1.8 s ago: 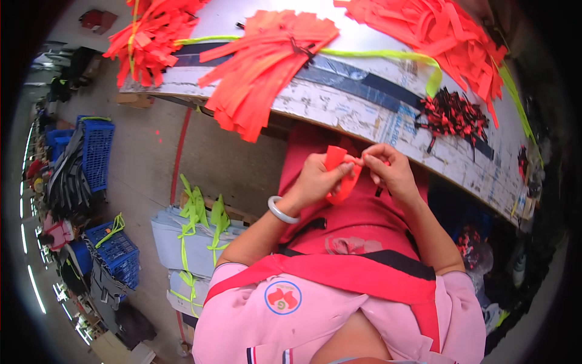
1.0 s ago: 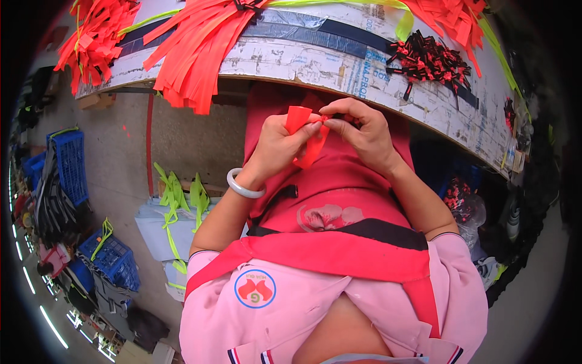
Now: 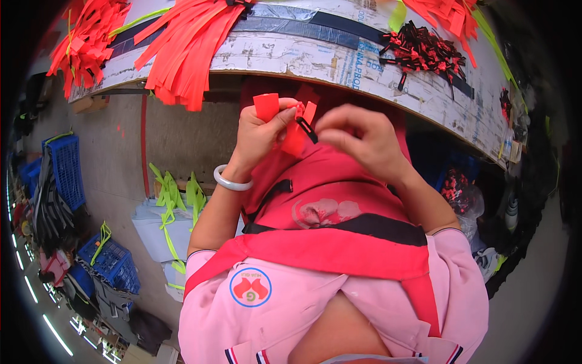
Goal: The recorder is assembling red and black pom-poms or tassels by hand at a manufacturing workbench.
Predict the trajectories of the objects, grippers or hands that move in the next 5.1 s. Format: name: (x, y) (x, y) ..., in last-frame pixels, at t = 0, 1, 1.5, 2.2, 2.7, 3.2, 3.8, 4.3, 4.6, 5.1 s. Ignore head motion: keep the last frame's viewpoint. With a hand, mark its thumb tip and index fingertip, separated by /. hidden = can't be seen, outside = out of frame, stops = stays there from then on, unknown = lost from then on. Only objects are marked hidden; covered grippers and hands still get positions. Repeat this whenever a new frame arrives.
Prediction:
red fabric strip: (298, 130) (302, 131) (301, 131) (307, 133) (308, 134) (308, 137) (312, 124) (306, 117) (296, 105) (299, 106)
red fabric strip: (266, 107) (269, 111) (271, 113) (266, 109) (277, 122) (290, 124) (294, 106) (289, 103) (275, 96) (278, 110)
black and red zipper pull: (306, 128) (312, 139) (314, 142) (314, 128) (307, 124) (318, 141) (317, 125) (310, 121) (301, 115) (298, 125)
small bunch of black and red zipper pulls: hidden (339, 121) (344, 154) (337, 145) (335, 129) hidden hidden hidden hidden (330, 105)
left hand: (293, 110)/(299, 105) (296, 118)/(302, 116) (297, 123)/(303, 124) (293, 113)/(301, 112) (303, 126)/(308, 120) (307, 125)/(308, 127) (308, 110)/(312, 110) (306, 109)/(309, 107) (295, 100)/(301, 95) (295, 107)/(303, 100)
right hand: (325, 134)/(323, 125) (314, 123)/(316, 125) (313, 127)/(313, 128) (310, 117)/(309, 117) (307, 133)/(310, 120) (308, 128)/(312, 121) (312, 111)/(314, 106) (308, 107)/(308, 102) (299, 99)/(300, 92) (299, 109)/(301, 101)

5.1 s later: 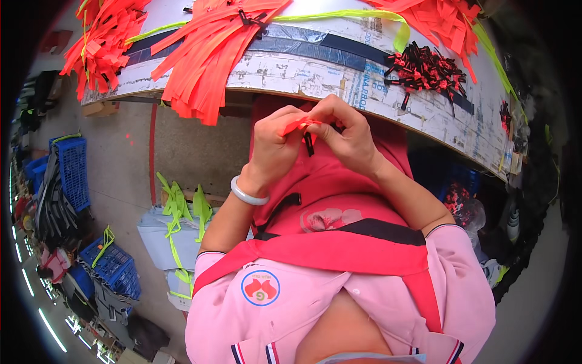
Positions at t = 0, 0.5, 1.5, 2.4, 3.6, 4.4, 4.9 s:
red fabric strip: (309, 124) (318, 133) (240, 61) stops
red fabric strip: (291, 128) (278, 125) (294, 132) (303, 148) (313, 154) (311, 156) (306, 157)
black and red zipper pull: (308, 142) (292, 99) (260, 25) stops
black and red zipper pull: hidden hidden hidden (343, 138) (344, 134) (338, 139) (328, 147)
small bunch of black and red zipper pulls: (338, 125) hidden hidden (348, 145) (353, 156) (345, 162) (341, 169)
left hand: (307, 126)/(314, 120) (310, 135)/(310, 133) (306, 119)/(307, 116) (304, 122)/(306, 119) (315, 128)/(321, 123) (316, 130)/(322, 124) (310, 132)/(316, 128)
right hand: (311, 128)/(312, 121) (304, 143)/(301, 133) (299, 112)/(299, 113) (334, 115)/(321, 113) (341, 111)/(332, 118) (330, 119)/(325, 121) (325, 125)/(320, 127)

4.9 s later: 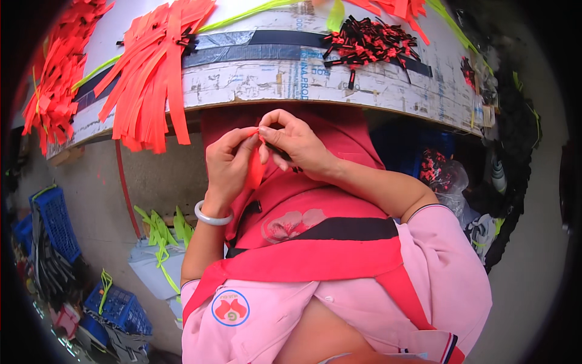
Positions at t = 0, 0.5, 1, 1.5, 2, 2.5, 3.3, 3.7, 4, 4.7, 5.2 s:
red fabric strip: (256, 164) (259, 147) (258, 143) (261, 144) (257, 143) (262, 146) (255, 143) (258, 143) (261, 140) (310, 131) (296, 133)
black and red zipper pull: (276, 148) (264, 143) (256, 153) (264, 156) (269, 155) (266, 158) (270, 157) (266, 161) (270, 155) (300, 110) (289, 124)
small bunch of black and red zipper pulls: (295, 167) (297, 148) (294, 156) (298, 156) (296, 160) (294, 161) hidden hidden hidden hidden hidden
left hand: (254, 137)/(261, 130) (245, 134)/(252, 126) (234, 137)/(246, 133) (242, 138)/(252, 138) (242, 140)/(254, 141) (243, 143)/(254, 143) (252, 149)/(258, 142) (255, 149)/(262, 140) (259, 141)/(263, 134) (292, 107)/(300, 104) (281, 109)/(284, 105)
right hand: (267, 126)/(263, 129) (267, 119)/(263, 125) (258, 137)/(261, 140) (261, 141)/(265, 141) (261, 143)/(265, 145) (259, 145)/(263, 147) (255, 149)/(257, 141) (256, 149)/(257, 141) (264, 140)/(267, 133) (295, 97)/(300, 100) (286, 108)/(291, 113)

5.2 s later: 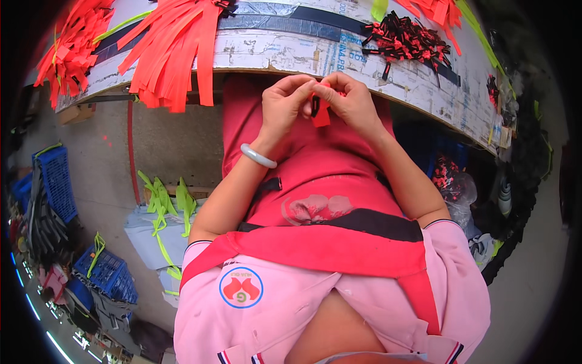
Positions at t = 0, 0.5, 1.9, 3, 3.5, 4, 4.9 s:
red fabric strip: (321, 114) (296, 103) (195, 34) stops
black and red zipper pull: (315, 104) hidden (224, 4) (224, 4) (224, 4) (224, 4) hidden
bundle of red fabric strips: hidden hidden outside outside outside hidden (258, 73)
left hand: (311, 86)/(314, 83) (295, 84)/(296, 78) (263, 42)/(266, 36) unknown
right hand: (318, 85)/(321, 91) (293, 124)/(290, 113) outside outside unknown

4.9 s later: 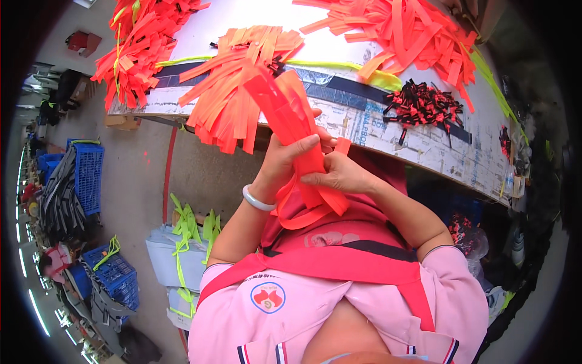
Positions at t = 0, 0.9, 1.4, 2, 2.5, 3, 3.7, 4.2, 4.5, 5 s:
bundle of red fabric strips: (298, 141) (294, 158) (288, 161) (293, 163) (293, 163) (292, 160) (282, 137) (296, 146) (299, 155) (298, 157)
left hand: (312, 135)/(313, 112) (311, 157)/(314, 144) (310, 173)/(312, 154) (311, 170)/(313, 157) (313, 170)/(313, 158) (312, 167)/(314, 153) (294, 115)/(292, 97) (314, 140)/(315, 127) (319, 146)/(317, 131) (315, 141)/(317, 129)
right hand: (305, 183)/(303, 173) (360, 71)/(363, 69) (296, 141)/(294, 132) (301, 133)/(304, 124) (294, 128)/(296, 114) (299, 108)/(303, 94) (297, 171)/(305, 163) (304, 87)/(296, 72) (297, 105)/(291, 97) (314, 115)/(312, 109)

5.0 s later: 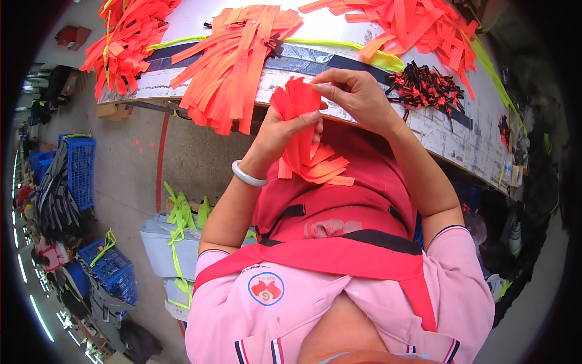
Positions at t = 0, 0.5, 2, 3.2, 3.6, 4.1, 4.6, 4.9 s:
small bunch of black and red zipper pulls: hidden hidden hidden hidden (345, 162) (349, 171) (359, 159) hidden
bundle of red fabric strips: (301, 132) (306, 134) (305, 141) (305, 158) (305, 151) (308, 153) stops
left hand: (318, 116)/(321, 104) (323, 124)/(320, 107) (318, 134)/(317, 121) (320, 148)/(319, 147) (319, 144)/(321, 144) (322, 149)/(324, 149) (325, 149)/(327, 147) (326, 149)/(328, 146)
right hand: (318, 89)/(316, 83) (312, 96)/(314, 92) (312, 121)/(311, 113) (321, 147)/(324, 154) (342, 137)/(329, 134) (340, 157)/(329, 151) (346, 140)/(338, 138) (343, 143)/(337, 141)

